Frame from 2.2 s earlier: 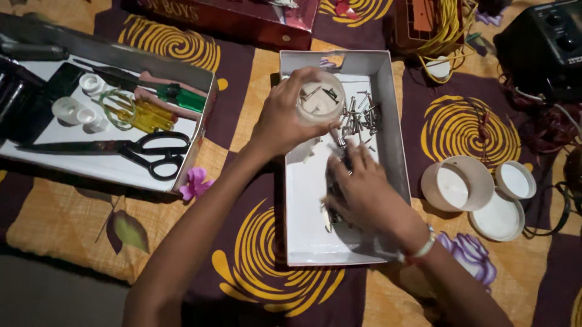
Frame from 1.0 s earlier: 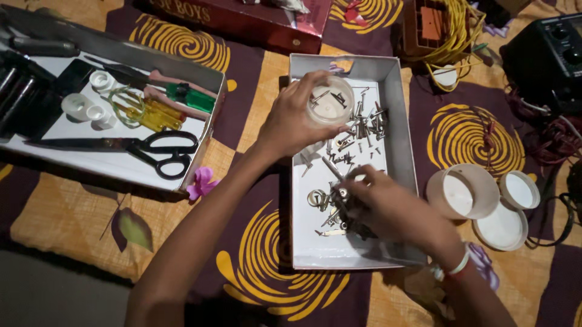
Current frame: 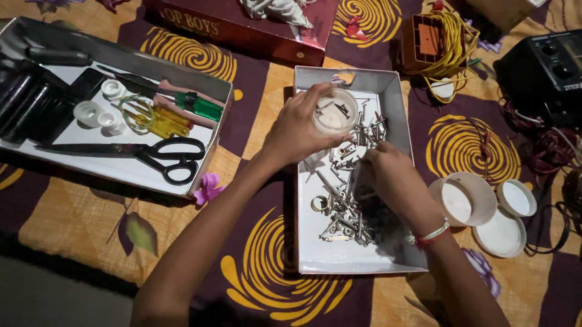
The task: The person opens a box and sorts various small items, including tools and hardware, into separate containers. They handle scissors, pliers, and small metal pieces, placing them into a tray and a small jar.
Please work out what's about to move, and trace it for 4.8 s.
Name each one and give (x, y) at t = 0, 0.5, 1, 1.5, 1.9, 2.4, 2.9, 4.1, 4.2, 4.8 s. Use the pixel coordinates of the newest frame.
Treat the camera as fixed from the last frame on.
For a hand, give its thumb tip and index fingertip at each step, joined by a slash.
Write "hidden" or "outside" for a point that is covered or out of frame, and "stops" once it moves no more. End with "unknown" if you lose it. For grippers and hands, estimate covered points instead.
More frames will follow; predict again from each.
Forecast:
small clear plastic jar: (335, 112) (345, 129) (345, 142) (344, 143) (345, 144) (345, 138) (346, 135) (342, 129) stops
left hand: (349, 140)/(332, 85) (351, 163)/(347, 104) (350, 172)/(351, 118) (347, 169)/(351, 118) (347, 174)/(353, 121) (350, 170)/(349, 116) (352, 167)/(349, 112) (352, 161)/(343, 103) stops
right hand: (368, 170)/(364, 160) (366, 172)/(371, 163) (387, 159)/(383, 151) (368, 149)/(362, 133) (365, 139)/(372, 127) (375, 143)/(381, 133) (365, 161)/(366, 155) (361, 150)/(354, 142) (358, 148)/(353, 139) (366, 150)/(370, 137)

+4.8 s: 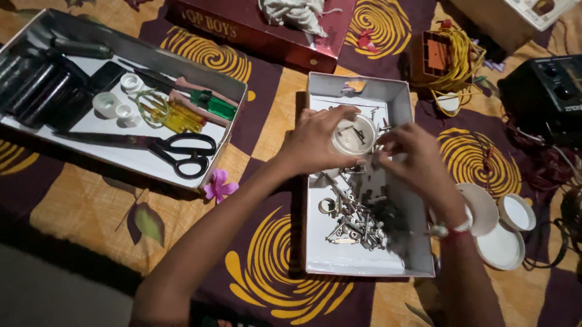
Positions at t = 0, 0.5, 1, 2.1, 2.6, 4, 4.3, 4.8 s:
right hand: (376, 155)/(381, 142) (395, 126)/(394, 122) (367, 151)/(366, 142) (376, 156)/(381, 140) (378, 157)/(375, 134) (413, 129)/(409, 117) (394, 164)/(392, 151) (384, 169)/(392, 161)

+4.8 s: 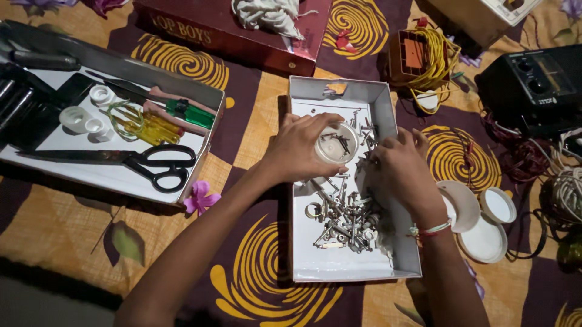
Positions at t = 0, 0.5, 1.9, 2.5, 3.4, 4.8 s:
right hand: (368, 168)/(375, 160) (373, 169)/(377, 160) (394, 137)/(393, 123) (366, 149)/(385, 132) (382, 147)/(386, 140) (385, 143)/(383, 137)

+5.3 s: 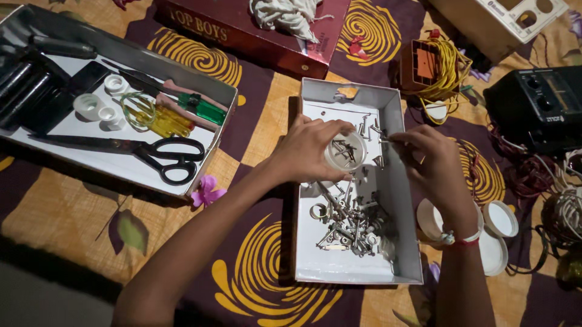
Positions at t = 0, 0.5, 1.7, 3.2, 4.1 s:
small clear plastic jar: (346, 151) (345, 151) (324, 121) (332, 167) (332, 167)
left hand: (346, 183)/(351, 130) (346, 181)/(351, 131) (334, 152)/(324, 99) (335, 199)/(337, 143) (334, 200)/(338, 144)
right hand: (398, 152)/(392, 138) (391, 155)/(389, 140) (368, 150)/(364, 128) (355, 160)/(353, 153) (360, 169)/(358, 149)

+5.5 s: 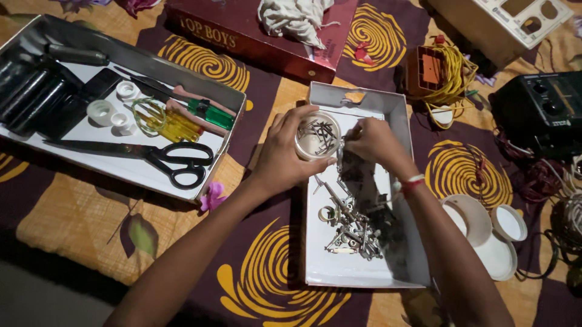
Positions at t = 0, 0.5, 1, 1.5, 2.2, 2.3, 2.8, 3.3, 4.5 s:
small clear plastic jar: (317, 137) (324, 143) (334, 162) (325, 147) (321, 140) (317, 139) (322, 145) (323, 147) (318, 140)
left hand: (332, 162)/(316, 108) (334, 172)/(323, 116) (337, 188)/(341, 136) (335, 177)/(329, 121) (331, 169)/(319, 115) (329, 167)/(317, 113) (332, 173)/(323, 118) (331, 176)/(326, 121) (327, 171)/(320, 114)
right hand: (347, 145)/(351, 139) (366, 147)/(359, 142) (350, 161)/(346, 151) (407, 113)/(400, 107) (350, 154)/(353, 136) (352, 153)/(352, 136) (356, 144)/(360, 137) (345, 138)/(347, 130) (400, 123)/(395, 104)

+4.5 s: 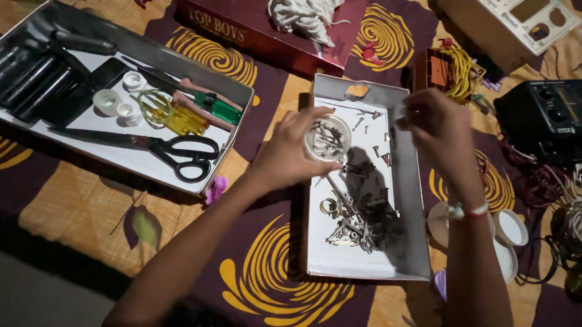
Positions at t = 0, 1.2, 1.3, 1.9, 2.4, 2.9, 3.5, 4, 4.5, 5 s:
small clear plastic jar: (327, 139) (319, 129) (320, 129) (327, 141) (321, 142) (315, 126) (315, 130) (317, 131) (329, 153) (326, 137)
left hand: (336, 170)/(331, 113) (329, 158)/(320, 102) (330, 158)/(321, 102) (330, 168)/(334, 114) (338, 170)/(332, 115) (325, 155)/(318, 100) (325, 157)/(316, 103) (327, 160)/(320, 104) (323, 179)/(341, 127) (338, 168)/(330, 113)
right hand: (410, 125)/(405, 106) (345, 141)/(339, 133) (348, 141)/(342, 131) (344, 150)/(343, 139) (329, 150)/(328, 142) (333, 183)/(324, 169) (329, 191)/(321, 165) (337, 187)/(335, 173) (340, 167)/(340, 154) (382, 158)/(376, 141)

